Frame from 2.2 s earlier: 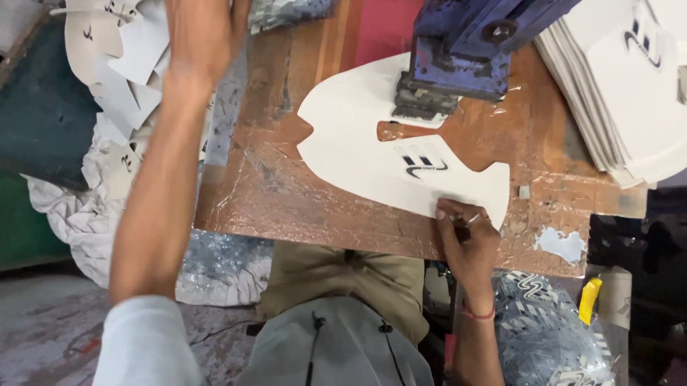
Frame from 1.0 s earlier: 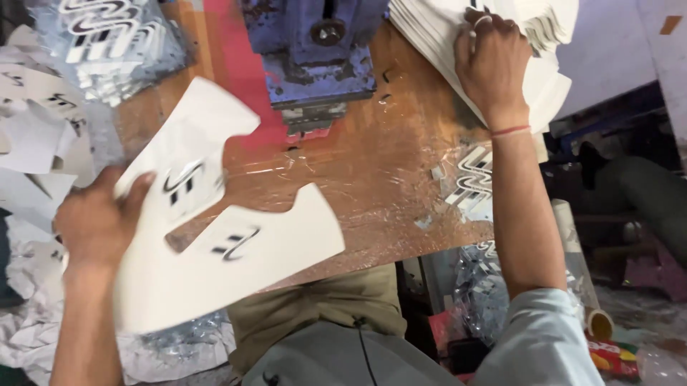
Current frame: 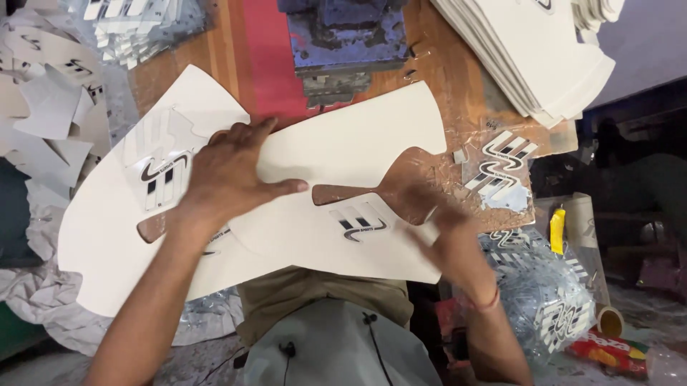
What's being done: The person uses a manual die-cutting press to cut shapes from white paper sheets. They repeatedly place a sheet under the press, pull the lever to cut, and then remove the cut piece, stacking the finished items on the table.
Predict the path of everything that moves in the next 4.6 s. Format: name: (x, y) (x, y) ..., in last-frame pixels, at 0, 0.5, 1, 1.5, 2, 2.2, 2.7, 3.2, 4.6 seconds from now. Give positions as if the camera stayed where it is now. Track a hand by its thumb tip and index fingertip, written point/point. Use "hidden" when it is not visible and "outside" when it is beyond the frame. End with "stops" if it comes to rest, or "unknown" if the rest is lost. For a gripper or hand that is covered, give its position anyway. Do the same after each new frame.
white shoe upper sheet with logo: (145, 214) (145, 214) (145, 214) (145, 214) (145, 214) (145, 214) (145, 214) (145, 214) (230, 205)
white shoe upper sheet with logo: (317, 180) (312, 153) (318, 148) (305, 142) (303, 152) (303, 151) (301, 150) (306, 154) (315, 141)
clear logo transfer film: (159, 166) (159, 166) (159, 166) (159, 166) (159, 166) (159, 166) (159, 166) (159, 166) (347, 235)
clear logo transfer film: (499, 166) (499, 166) (507, 156) (297, 166) (320, 114) (316, 117) (322, 114) (324, 116) (335, 107)
left hand: (309, 192)/(278, 121) (301, 117)/(259, 55) (306, 138)/(285, 96) (312, 167)/(304, 121) (314, 165)/(285, 110) (314, 164)/(291, 114) (314, 163)/(291, 113) (314, 166)/(293, 117) (192, 151)/(217, 130)
right hand: (394, 236)/(400, 204) (367, 107)/(386, 67) (464, 163)/(496, 148) (365, 191)/(360, 166) (359, 103)/(366, 93) (356, 104)/(362, 91) (356, 105)/(359, 93) (357, 108)/(363, 92) (395, 232)/(378, 227)

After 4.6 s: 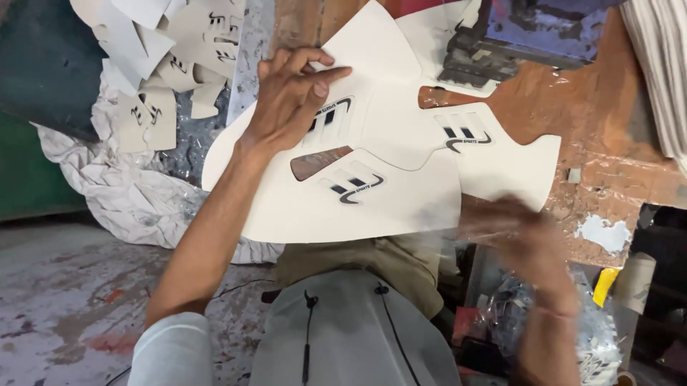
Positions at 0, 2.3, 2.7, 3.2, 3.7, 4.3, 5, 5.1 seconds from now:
white shoe upper sheet with logo: (451, 118) (418, 125) (421, 125) (448, 133) (425, 137) (282, 157) (259, 142) (259, 142)
white shoe upper sheet with logo: outside outside outside outside outside outside (437, 171) (446, 147)
clear logo transfer film: (467, 84) (467, 84) (467, 84) (467, 84) (467, 84) (302, 94) (294, 94) (294, 94)
clear logo transfer film: hidden hidden outside (510, 203) (606, 212) stops
right hand: (484, 238)/(471, 227) (497, 201)/(501, 199) (499, 202)/(504, 196) (522, 219)/(526, 203) outside outside (511, 181)/(547, 143) (507, 146)/(547, 103)

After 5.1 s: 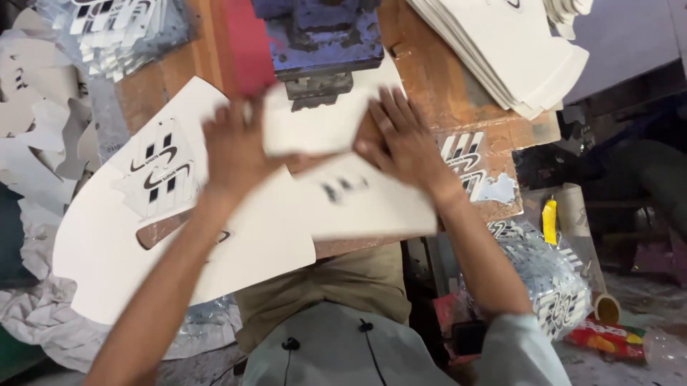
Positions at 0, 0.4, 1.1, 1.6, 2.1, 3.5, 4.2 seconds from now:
white shoe upper sheet with logo: (150, 222) (150, 222) (150, 222) (150, 222) (150, 222) (195, 237) (219, 223)
white shoe upper sheet with logo: (317, 166) (308, 159) (282, 159) (286, 160) (282, 154) (271, 153) (271, 153)
clear logo transfer film: (161, 169) (161, 169) (161, 169) (161, 169) (161, 169) (142, 209) (169, 285)
clear logo transfer film: (464, 166) (464, 166) (429, 156) (319, 113) (313, 112) stops
left hand: (303, 160)/(264, 91) (300, 126)/(262, 67) (299, 169)/(286, 126) (304, 164)/(271, 112) (302, 160)/(274, 114) (120, 201)/(91, 185) (195, 322)/(204, 318)
right hand: (360, 148)/(375, 102) (364, 109)/(383, 83) (457, 186)/(455, 177) (347, 101)/(348, 93) (342, 107)/(345, 93) (324, 197)/(319, 173) (230, 164)/(209, 135)

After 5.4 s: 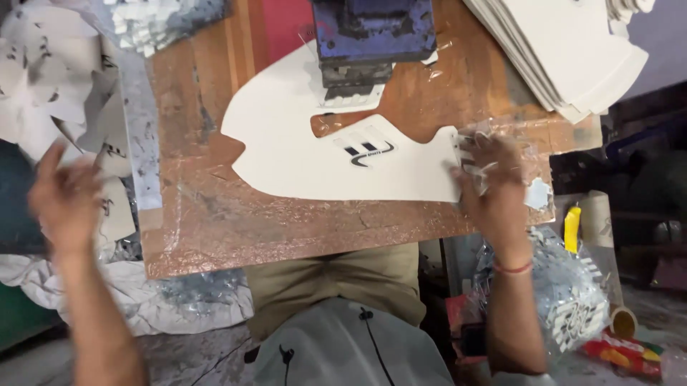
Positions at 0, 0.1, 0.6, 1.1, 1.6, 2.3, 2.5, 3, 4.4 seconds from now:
white shoe upper sheet with logo: (317, 145) (317, 145) (311, 159) (190, 205) (167, 205) stops
white shoe upper sheet with logo: (574, 43) (574, 43) (594, 31) (660, 9) (332, 192) (336, 142) (340, 137) (332, 133) (322, 134)
clear logo transfer film: (478, 161) (501, 163) (526, 167) (526, 167) (526, 167) (526, 167) (526, 167) (461, 181) (342, 133)
clear logo transfer film: (351, 96) (351, 96) (313, 89) (178, 146) stops
left hand: (85, 173)/(66, 147) (231, 111)/(197, 72) (286, 75)/(265, 62) (189, 165)/(131, 128) (340, 179)/(314, 116) (335, 110)/(306, 42) (333, 117)/(306, 62) (334, 153)/(323, 105) (347, 173)/(326, 106)
right hand: (462, 169)/(473, 142) (464, 176)/(474, 164) (528, 21)/outside (625, 48)/(648, 16) (381, 256)/(381, 215) (402, 92)/(422, 80) (437, 129)/(453, 124) (480, 185)/(480, 171) (369, 112)/(364, 110)

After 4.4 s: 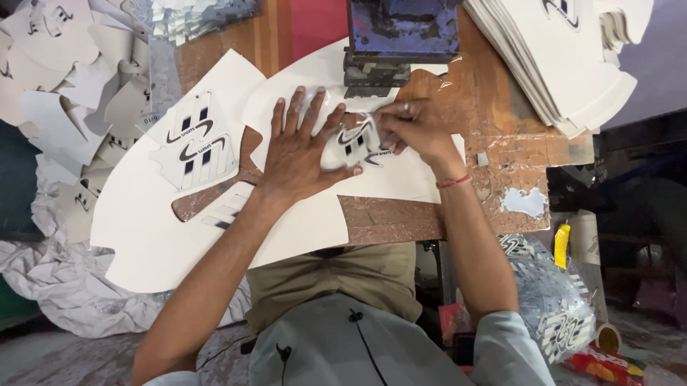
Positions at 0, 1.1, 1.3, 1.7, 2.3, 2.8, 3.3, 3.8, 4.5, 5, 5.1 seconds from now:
white shoe upper sheet with logo: (177, 195) (177, 195) (177, 195) (177, 195) (177, 195) (202, 199) (253, 206) (247, 203) (241, 219) outside outside
white shoe upper sheet with logo: (338, 134) (341, 144) (342, 138) (341, 136) (345, 137) (331, 138) (323, 142) stops
clear logo transfer film: (356, 134) (370, 104) (367, 102) (366, 100) (369, 100) (360, 102) stops
clear logo transfer film: (196, 143) (196, 143) (196, 143) (196, 143) (196, 143) (181, 145) (233, 159) (214, 253) (469, 165) (476, 182) (489, 189)
left hand: (361, 173)/(343, 106) (354, 155)/(334, 98) (355, 151)/(335, 96) (354, 151)/(337, 95) (356, 151)/(338, 95) (161, 141)/(130, 113) (196, 158)/(178, 149) (233, 282)/(240, 280) (222, 226)/(164, 171) (65, 165)/(51, 149) (142, 131)/(107, 102)
right hand: (383, 114)/(377, 112) (402, 101)/(401, 88) (403, 98)/(402, 80) (403, 99)/(404, 77) (402, 98)/(405, 78) (422, 166)/(422, 153) (281, 141)/(267, 115) (269, 130)/(254, 103) (495, 167)/(495, 151) (500, 171)/(496, 160) (514, 170)/(507, 164)

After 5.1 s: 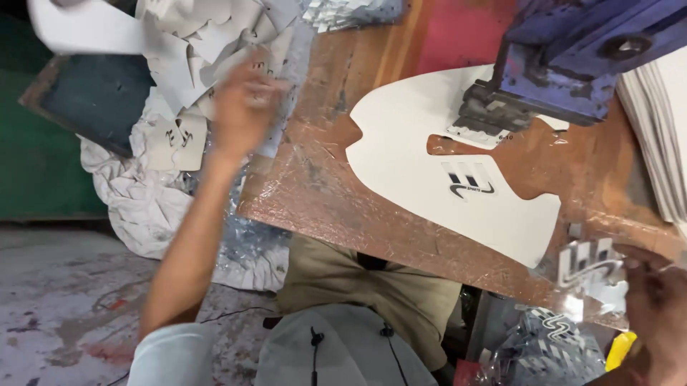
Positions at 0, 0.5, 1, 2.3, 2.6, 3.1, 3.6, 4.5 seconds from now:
white shoe upper sheet with logo: (429, 161) (446, 167) (321, 176) (284, 160) stops
white shoe upper sheet with logo: outside outside outside (474, 209) (479, 166) (480, 162) (467, 152) (467, 156)
clear logo transfer film: (476, 134) (476, 134) (328, 127) (320, 119) stops
clear logo transfer film: (585, 268) (631, 253) (650, 274) (650, 274) (650, 274) (649, 268) (466, 183) (491, 129)
left hand: (279, 92)/(264, 60) (468, 83)/(463, 60) (294, 119)/(266, 99) (447, 205)/(445, 131) (464, 130)/(469, 58) (458, 148)/(457, 101) (450, 174)/(464, 126) (464, 167)/(466, 112)
right hand: (630, 261)/(623, 251) (600, 242)/(602, 250) outside (516, 234)/(546, 205) (532, 151)/(567, 125) (609, 247)/(652, 241) (531, 212)/(528, 193) (528, 140)/(538, 120)

